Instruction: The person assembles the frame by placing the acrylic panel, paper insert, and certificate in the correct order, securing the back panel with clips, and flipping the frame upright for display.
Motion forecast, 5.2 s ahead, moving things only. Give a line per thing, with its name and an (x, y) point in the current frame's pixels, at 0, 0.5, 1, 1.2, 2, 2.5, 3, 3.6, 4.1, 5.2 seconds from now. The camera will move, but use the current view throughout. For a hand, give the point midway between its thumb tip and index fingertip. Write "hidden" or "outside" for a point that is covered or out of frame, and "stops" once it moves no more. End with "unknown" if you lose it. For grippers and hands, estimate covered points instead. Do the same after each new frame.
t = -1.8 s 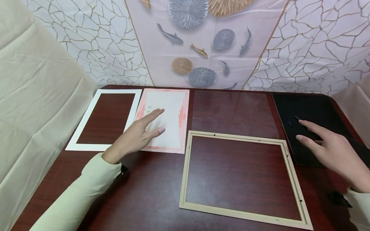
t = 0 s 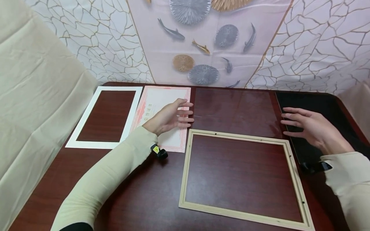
clear acrylic sheet: (236, 110) (236, 110) (236, 112) (236, 111) (238, 109) (238, 114) (239, 122) (239, 133) (239, 151) (243, 171)
left hand: (193, 103) (192, 104) (193, 104) (192, 104) (192, 101) (191, 100) (194, 107) (195, 121) (194, 135) (196, 152)
right hand: (286, 111) (286, 111) (285, 111) (285, 110) (289, 110) (293, 118) (293, 122) (294, 134) (291, 144) (293, 158)

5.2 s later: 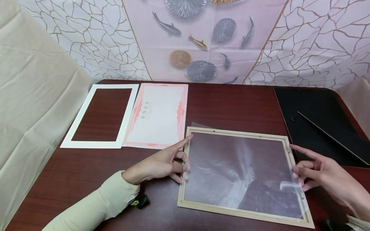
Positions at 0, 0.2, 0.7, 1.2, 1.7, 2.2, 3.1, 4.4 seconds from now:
clear acrylic sheet: (242, 169) (242, 169) (241, 169) (240, 169) (240, 169) (240, 170) (240, 170) (237, 156)
light wooden picture frame: (239, 173) (239, 173) (239, 173) (239, 173) (239, 173) (239, 173) (239, 173) (237, 157)
left hand: (194, 150) (194, 150) (194, 151) (194, 151) (195, 151) (194, 153) (193, 153) (196, 169)
right hand: (292, 155) (292, 156) (290, 155) (292, 154) (293, 154) (293, 154) (294, 155) (273, 175)

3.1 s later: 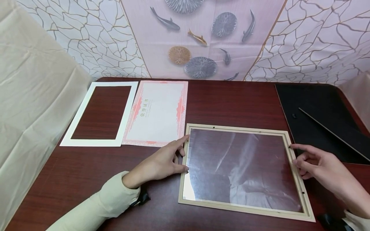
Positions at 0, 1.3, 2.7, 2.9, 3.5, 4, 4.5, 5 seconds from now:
clear acrylic sheet: (241, 168) (237, 154) (235, 121) stops
light wooden picture frame: (240, 169) (237, 154) (236, 121) stops
left hand: (193, 151) (196, 167) (177, 125) (162, 123) (127, 116) (123, 115) (129, 118) (127, 118)
right hand: (295, 152) (274, 172) (270, 134) stops

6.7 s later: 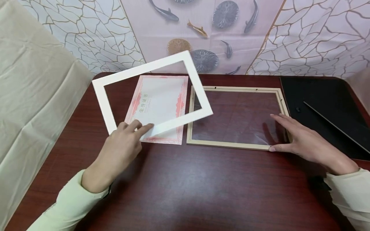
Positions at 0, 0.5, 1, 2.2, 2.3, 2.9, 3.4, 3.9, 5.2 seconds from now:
white paper mat border: (151, 96) (195, 107) (223, 109) (238, 116) stops
left hand: (149, 132) (181, 135) (209, 133) (225, 137) (224, 137) (227, 138) (202, 133) (170, 132) (149, 127)
right hand: (272, 131) (276, 127) stops

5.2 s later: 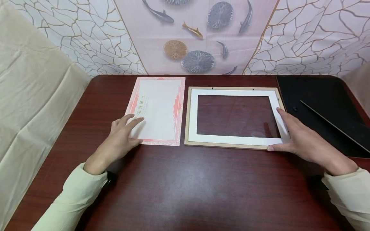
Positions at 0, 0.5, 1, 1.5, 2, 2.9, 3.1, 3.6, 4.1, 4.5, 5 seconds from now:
pink-bordered certificate: (154, 110) (154, 110) (153, 109) (152, 109) (154, 111) (153, 103) (155, 100) (160, 98) (180, 79) (212, 91) (227, 103)
left hand: (146, 129) (140, 126) (133, 123) (131, 122) (127, 124) (123, 114) (125, 110) (127, 108) (141, 104) (171, 110) (200, 111)

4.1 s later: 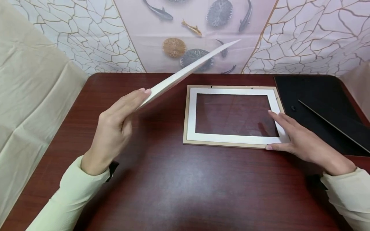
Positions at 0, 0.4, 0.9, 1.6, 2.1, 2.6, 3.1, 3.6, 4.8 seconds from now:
pink-bordered certificate: (179, 77) (212, 90) (227, 102) (234, 116) (234, 115) (235, 109) (234, 117) (230, 121) (227, 120)
left hand: (140, 102) (170, 108) (199, 109) (201, 124) (204, 122) (207, 113) (208, 125) (198, 131) (187, 110)
right hand: (270, 129) (274, 126) (274, 125) (275, 134) (279, 126) (280, 126) (286, 124) (285, 124) (282, 126)

